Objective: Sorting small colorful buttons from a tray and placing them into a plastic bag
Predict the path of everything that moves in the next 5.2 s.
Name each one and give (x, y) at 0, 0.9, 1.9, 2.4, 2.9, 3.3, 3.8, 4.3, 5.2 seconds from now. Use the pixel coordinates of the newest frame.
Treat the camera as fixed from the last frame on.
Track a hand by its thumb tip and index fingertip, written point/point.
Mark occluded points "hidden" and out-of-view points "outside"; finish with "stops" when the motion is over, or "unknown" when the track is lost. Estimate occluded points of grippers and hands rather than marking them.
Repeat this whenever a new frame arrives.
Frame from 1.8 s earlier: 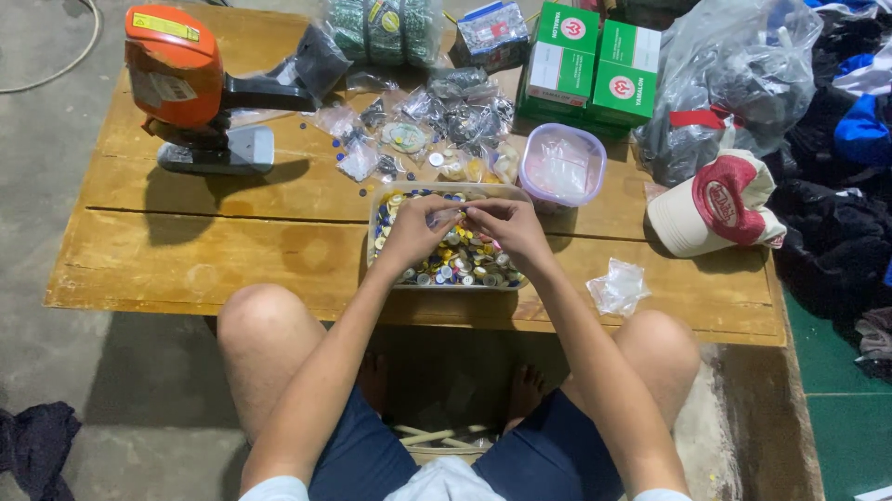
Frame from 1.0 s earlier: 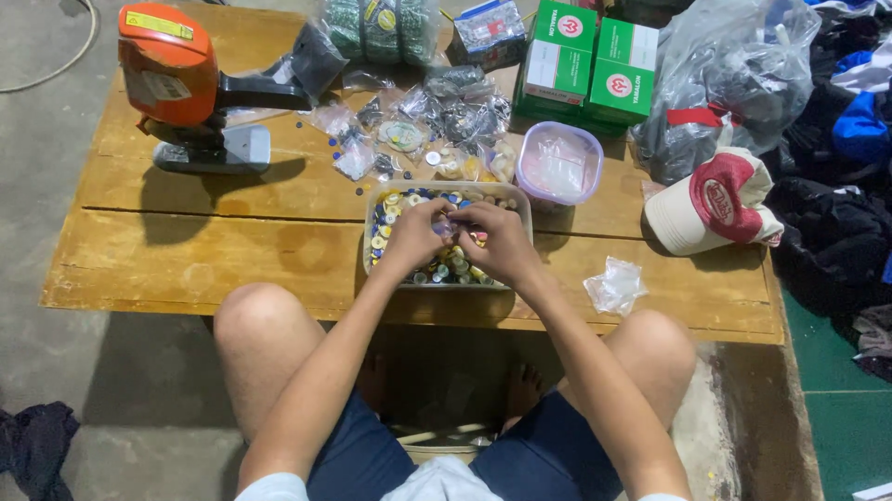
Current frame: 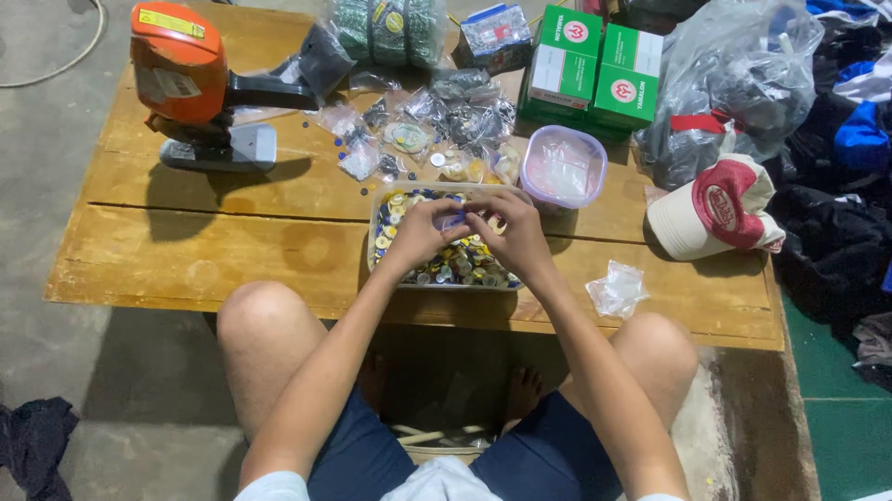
small clear plastic bag with blue buttons: (450, 220) (445, 222) (440, 215) (449, 220) (454, 218) (424, 208) (438, 218) (449, 221) (431, 214)
left hand: (475, 232)/(469, 212) (469, 239)/(473, 205) (468, 232)/(442, 201) (460, 233)/(458, 208) (468, 231)/(468, 203) (438, 217)/(419, 216) (455, 226)/(440, 228) (456, 234)/(452, 210) (452, 216)/(431, 219)
right hand: (467, 217)/(464, 204) (455, 233)/(457, 226) (482, 217)/(481, 216) (467, 212)/(459, 202) (475, 205)/(467, 196) (478, 235)/(475, 227) (458, 223)/(460, 219) (459, 212)/(461, 207) (457, 246)/(455, 235)

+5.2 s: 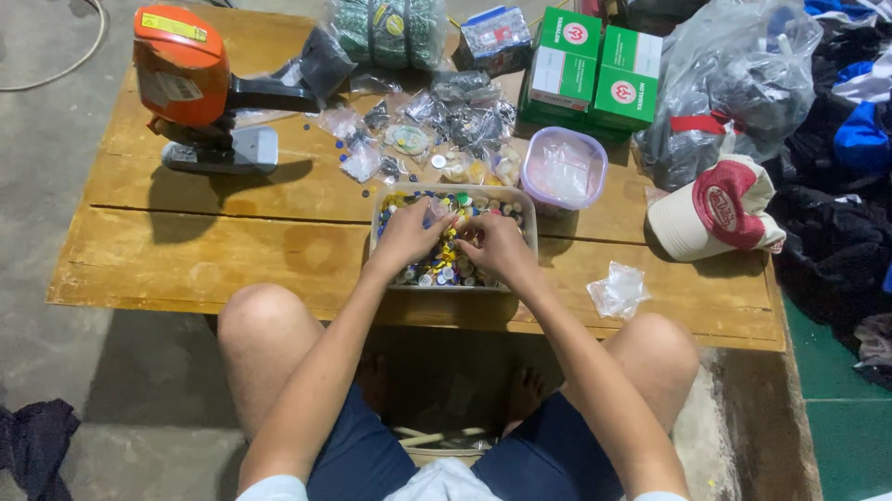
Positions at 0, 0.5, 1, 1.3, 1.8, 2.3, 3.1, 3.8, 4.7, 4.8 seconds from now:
small clear plastic bag with blue buttons: (435, 214) (444, 215) (455, 223) (455, 223) (454, 224) (445, 214) (431, 223) (440, 219) stops
left hand: (456, 216)/(434, 219) (467, 223)/(455, 220) (466, 237)/(460, 210) (469, 233)/(464, 208) (470, 233)/(465, 210) (471, 210)/(464, 211) (446, 230)/(430, 241) (458, 214)/(455, 217) (450, 223)/(441, 232) (451, 221)/(442, 234)
right hand: (460, 246)/(459, 235) (473, 223)/(470, 216) (468, 217)/(469, 207) (466, 215)/(468, 208) (465, 215)/(467, 204) (483, 197)/(477, 191) (465, 265)/(476, 238) (470, 241)/(471, 225) stops

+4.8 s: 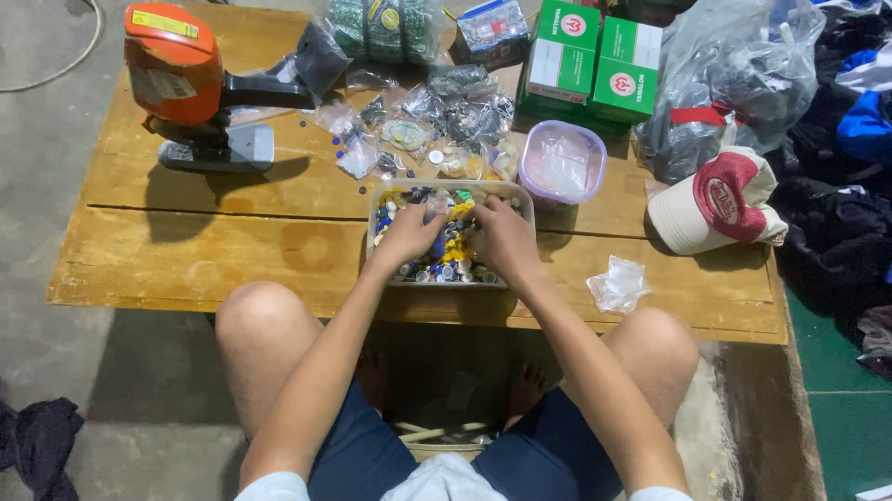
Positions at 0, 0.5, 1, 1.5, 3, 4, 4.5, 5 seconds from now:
small clear plastic bag with blue buttons: (435, 212) (436, 214) (440, 212) (438, 214) (440, 212) (446, 224) (452, 223) (465, 214)
left hand: (446, 216)/(437, 230) (455, 212)/(452, 231) (456, 222)/(455, 218) (459, 219)/(453, 207) (461, 217)/(458, 208) (462, 235)/(463, 214) (479, 246)/(475, 220) (477, 230)/(473, 203)
right hand: (470, 235)/(468, 222) (463, 237)/(463, 229) (466, 225)/(462, 217) (465, 220)/(461, 211) (458, 215)/(460, 202) (460, 218)/(454, 217) (469, 217)/(467, 217) (488, 197)/(486, 191)

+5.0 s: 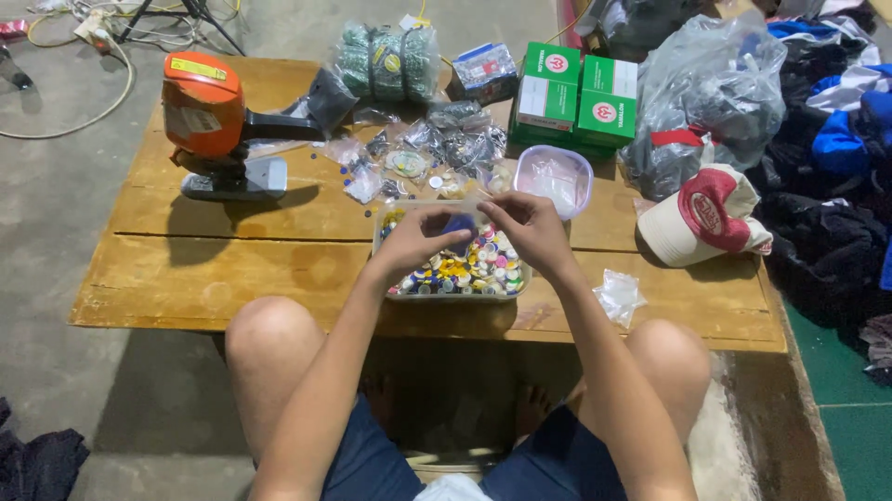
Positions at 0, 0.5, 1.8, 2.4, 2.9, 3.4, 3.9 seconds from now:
small clear plastic bag with blue buttons: (461, 221) (461, 227) (454, 231) (437, 183) (441, 192) stops
small clear plastic bag: hidden hidden hidden hidden (546, 181) (566, 173) (467, 197)
left hand: (472, 235)/(468, 214) (440, 220)/(445, 187) (462, 230)/(461, 216) (437, 212)/(437, 215) (475, 259)/(448, 235) (471, 245)/(442, 232) (467, 234)/(449, 234)
right hand: (482, 207)/(480, 202) (471, 217)/(471, 211) (469, 220)/(466, 209) (446, 170)/(449, 161) (544, 197)/(555, 187) (562, 162)/(558, 155) (475, 215)/(476, 205)

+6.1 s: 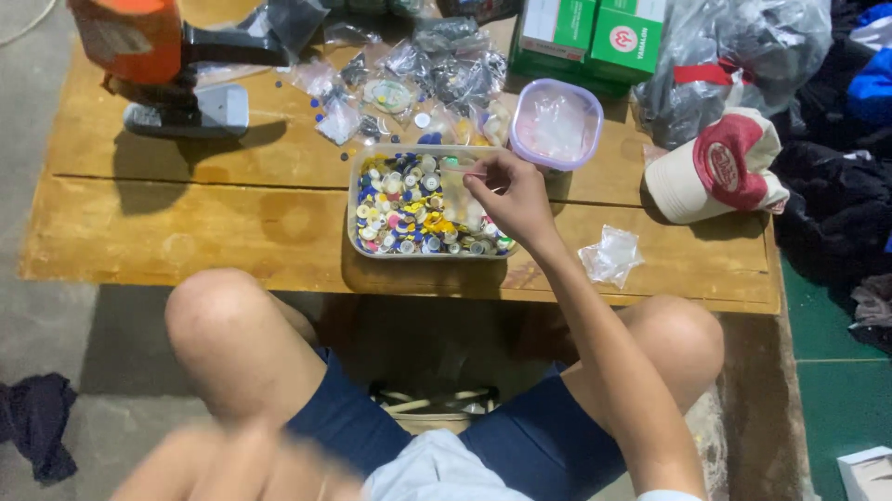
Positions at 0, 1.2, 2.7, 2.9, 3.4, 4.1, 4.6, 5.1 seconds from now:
small clear plastic bag: (461, 191) (456, 169) (440, 184) (437, 191) (426, 180) (443, 185) (442, 187) (424, 182)
left hand: (53, 473)/(209, 403) (437, 168)/(430, 161) (440, 165)/(447, 173) (448, 169)/(454, 184) (457, 192)/(455, 161) (469, 205)/(463, 166) (459, 205)/(460, 175) (440, 199)/(424, 185)
right hand: (467, 180)/(469, 177) (482, 146)/(488, 144) (451, 184)/(451, 177) (447, 187)/(448, 178) (459, 187)/(444, 167) (457, 181)/(452, 173) (454, 178)/(449, 168) (469, 210)/(466, 199)

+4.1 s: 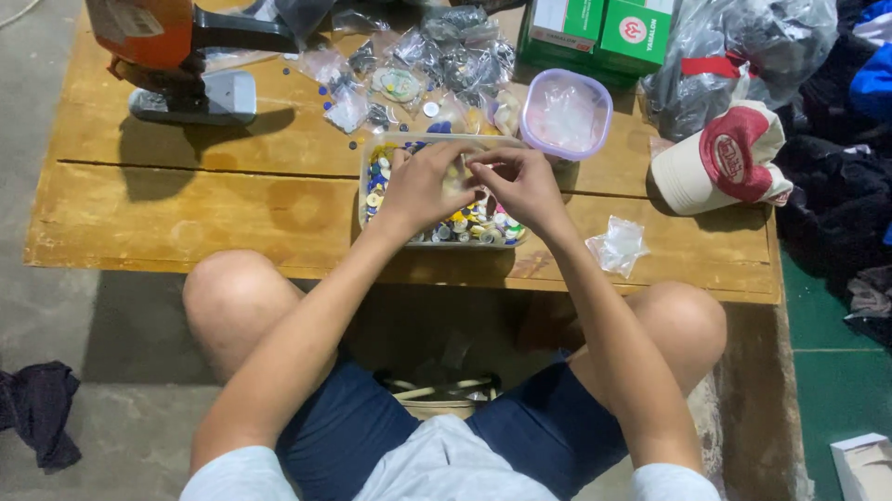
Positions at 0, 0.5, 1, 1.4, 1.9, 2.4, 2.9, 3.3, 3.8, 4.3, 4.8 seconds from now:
small clear plastic bag: (457, 173) (456, 174) (437, 169) (441, 184) (452, 185) (459, 182) (457, 177) (459, 171) (458, 175) (462, 171) (464, 170)
left hand: (482, 192)/(477, 154) (473, 192)/(474, 163) (453, 186)/(437, 172) (460, 202)/(442, 185) (465, 204)/(458, 175) (472, 204)/(463, 173) (469, 197)/(461, 164) (469, 190)/(461, 154) (472, 196)/(468, 155) stops
right hand: (472, 168)/(467, 160) (470, 165)/(464, 155) (480, 198)/(477, 187) (479, 197)/(475, 187) (480, 185)/(475, 168) (474, 180)/(471, 159) (475, 171)/(469, 154) (484, 163)/(479, 145) (478, 178)/(476, 167) (501, 164)/(488, 150) (499, 154)/(498, 150)

